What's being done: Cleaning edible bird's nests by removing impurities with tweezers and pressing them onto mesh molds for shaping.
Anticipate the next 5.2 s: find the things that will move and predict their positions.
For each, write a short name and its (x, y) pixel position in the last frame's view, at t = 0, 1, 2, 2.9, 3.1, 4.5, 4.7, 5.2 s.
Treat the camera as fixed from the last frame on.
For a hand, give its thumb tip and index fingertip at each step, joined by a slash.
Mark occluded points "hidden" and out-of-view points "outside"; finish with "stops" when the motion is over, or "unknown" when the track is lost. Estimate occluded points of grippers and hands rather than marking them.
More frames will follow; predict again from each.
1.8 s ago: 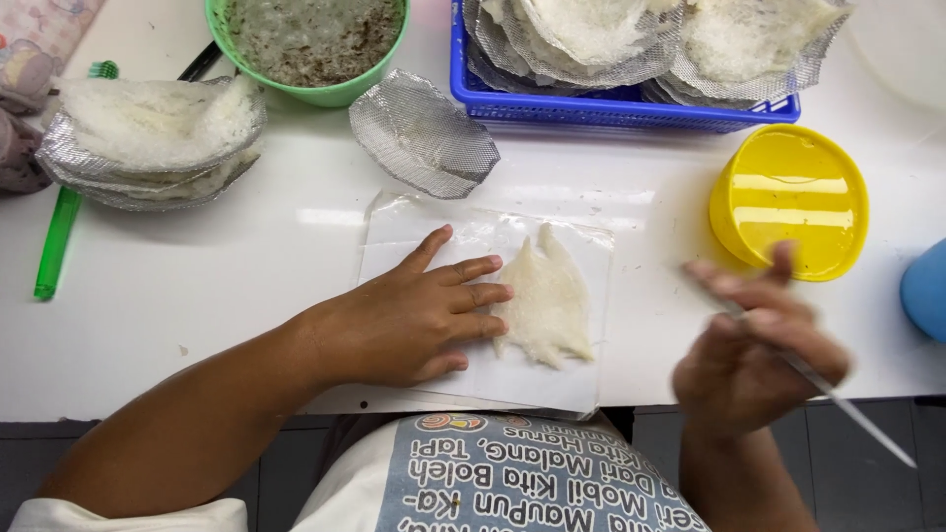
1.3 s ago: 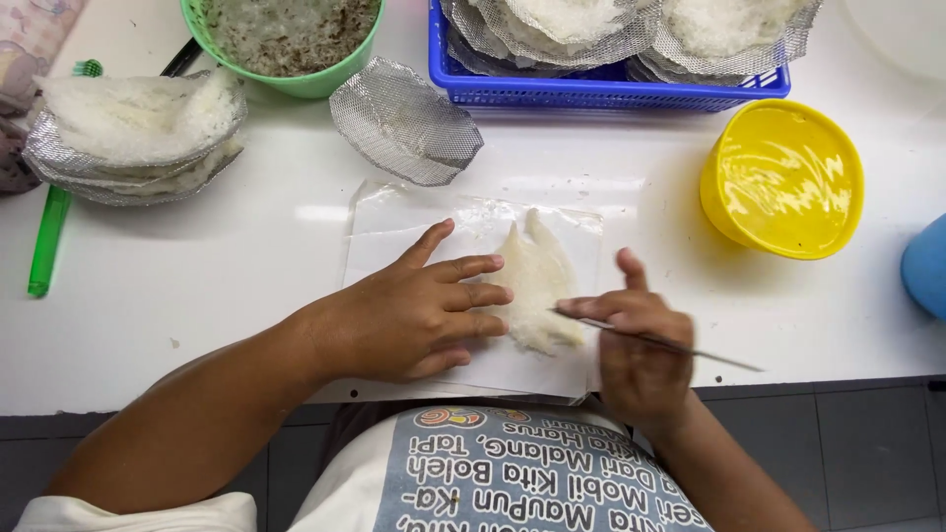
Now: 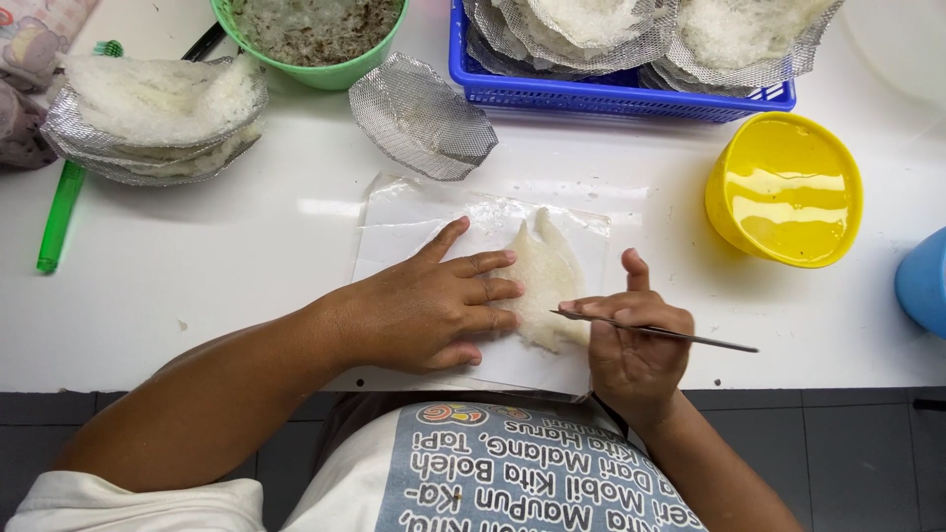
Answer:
metal tweezers: (655, 331) (582, 343) (570, 353) (559, 350) (559, 349) (812, 282) (651, 314) (651, 314)
left hand: (477, 357)/(515, 324) (486, 329)/(506, 302) (472, 321)/(491, 313) (475, 318)/(488, 314) (474, 319)/(489, 314) (509, 350)/(549, 299) (515, 362)/(556, 308) (516, 365)/(550, 318)
right hand: (602, 313)/(628, 325) (546, 331)/(552, 328) (533, 336)/(539, 342) (522, 338)/(528, 341) (526, 335)/(530, 339) (752, 265)/(759, 257) (600, 306)/(626, 306) (592, 306)/(616, 304)

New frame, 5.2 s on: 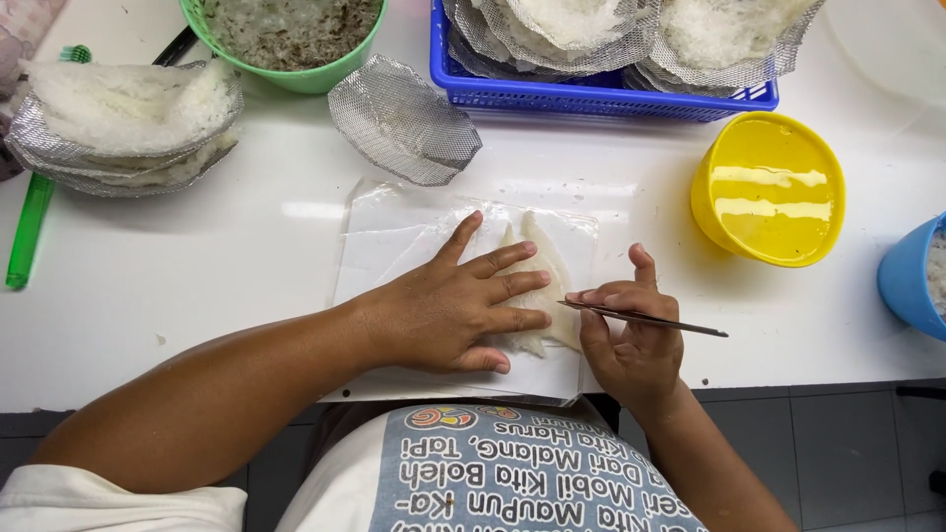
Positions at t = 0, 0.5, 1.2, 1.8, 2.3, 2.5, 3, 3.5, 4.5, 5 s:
metal tweezers: (643, 318) (693, 338) (641, 311) (629, 311) (813, 319) (863, 238) (635, 312) (664, 308) (606, 341) (619, 334)
left hand: (509, 370)/(542, 322) (506, 368)/(542, 321) (517, 355)/(552, 298) (520, 357)/(553, 296) (521, 333)/(551, 278) (527, 332)/(555, 271) (521, 333)/(530, 303) (499, 323)/(510, 313) (487, 349)/(501, 344) (481, 338)/(510, 322)
right hand: (584, 310)/(609, 308) (624, 309)/(667, 323) (592, 295)/(612, 297) (587, 293)/(598, 298) (758, 274)/(782, 273) (827, 234)/(821, 226) (587, 299)/(609, 302) (603, 296)/(634, 295) (563, 332)/(568, 331) (570, 334)/(590, 326)

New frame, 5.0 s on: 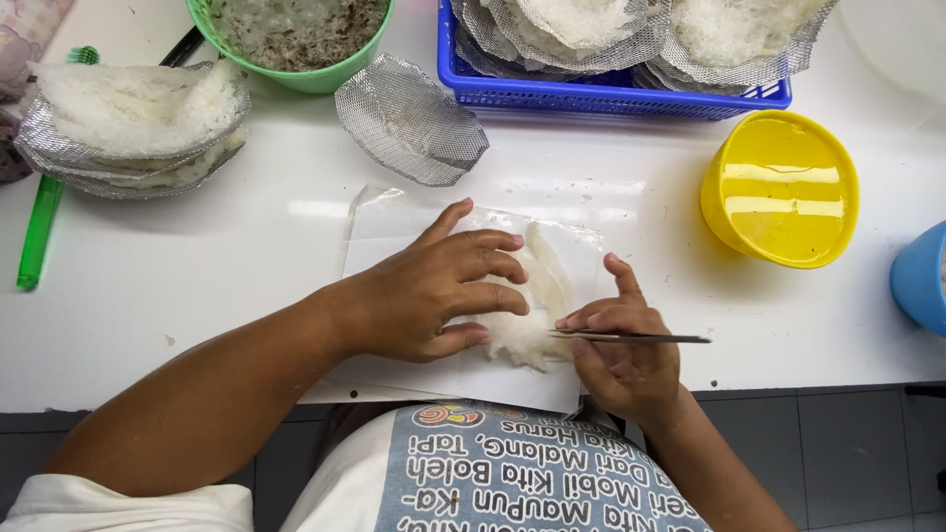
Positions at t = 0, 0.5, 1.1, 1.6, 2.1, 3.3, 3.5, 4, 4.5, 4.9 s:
metal tweezers: (628, 337) (617, 336) (617, 311) (776, 326) (721, 268) (566, 287) (561, 288) (835, 188) (562, 288) (561, 284)
left hand: (489, 339)/(518, 324) (483, 348)/(506, 347) (490, 316)/(521, 299) (521, 320)/(508, 315) (495, 277)/(513, 255) (466, 302)/(485, 296) (466, 302)/(484, 296) (476, 307)/(500, 301) stops
right hand: (578, 336)/(599, 329) (567, 342)/(587, 327) (573, 326)/(593, 305) (691, 300)/(752, 302) (674, 259)/(687, 251) (530, 278)/(535, 269) (534, 277)/(538, 270) (802, 197)/(805, 186) (531, 290)/(532, 276) (530, 286)/(528, 270)

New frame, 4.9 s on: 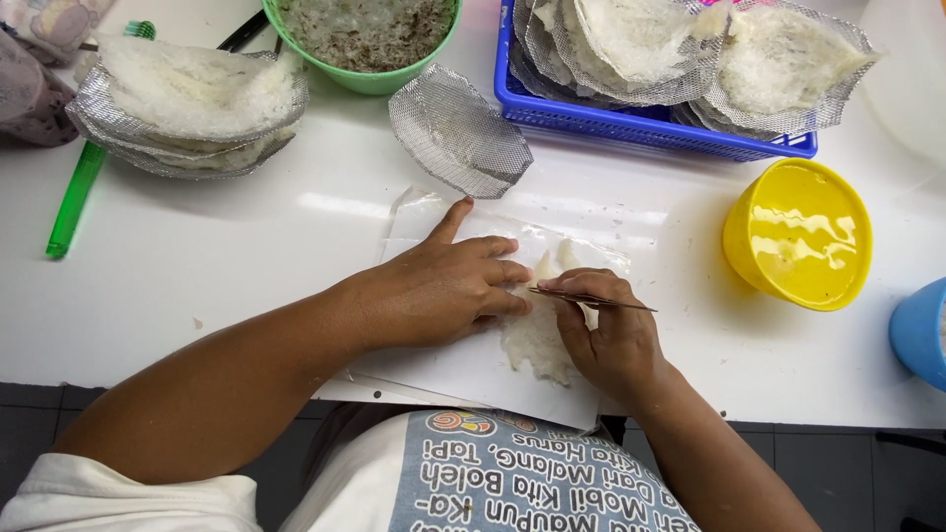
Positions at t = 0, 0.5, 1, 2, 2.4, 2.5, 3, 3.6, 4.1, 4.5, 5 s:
metal tweezers: (593, 300) (598, 300) (594, 302) (599, 303) (603, 306) (601, 305) (606, 308) (587, 306) (602, 311) (853, 335) (945, 272)
wet white bird's nest piece: (545, 318) (544, 316) (544, 316) (543, 318) (543, 317) (542, 317) (542, 318) (541, 318) (542, 318) (555, 316) (562, 306)
left hand: (501, 315)/(528, 310) (500, 315)/(528, 312) (498, 313)/(528, 312) (498, 314)/(528, 311) (499, 315)/(529, 312) (502, 315)/(527, 310) (499, 310)/(526, 308) (500, 310)/(520, 311) (502, 312)/(524, 311) (503, 314)/(518, 311) (490, 391)/(526, 389)
right hand: (560, 299)/(562, 284) (563, 299)/(570, 290) (559, 301)/(562, 288) (564, 303)/(576, 292) (565, 303)/(580, 297) (564, 303)/(577, 294) (566, 304)/(580, 293) (563, 303)/(567, 292) (570, 302)/(578, 299) (782, 289)/(811, 295) (900, 258)/(904, 242)

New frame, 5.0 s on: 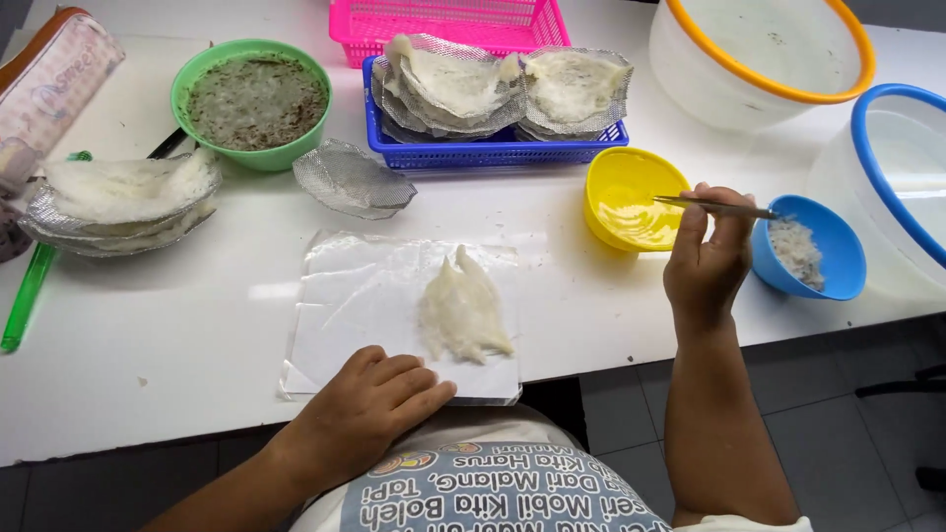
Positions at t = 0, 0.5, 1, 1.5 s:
metal tweezers: (717, 205) (603, 270) (580, 282) (580, 282)
wet white bird's nest piece: (463, 309) (463, 309) (414, 373) (483, 346)
plastic-covered white sheet: (404, 316) (372, 345) (371, 336) (404, 294)
left hand: (417, 399)/(449, 388) (316, 446)/(345, 430) (369, 419)/(364, 455) (453, 335)/(474, 342)
right hand: (695, 206)/(693, 195) (616, 283)/(619, 266) (453, 419)/(429, 334) (500, 315)/(424, 308)

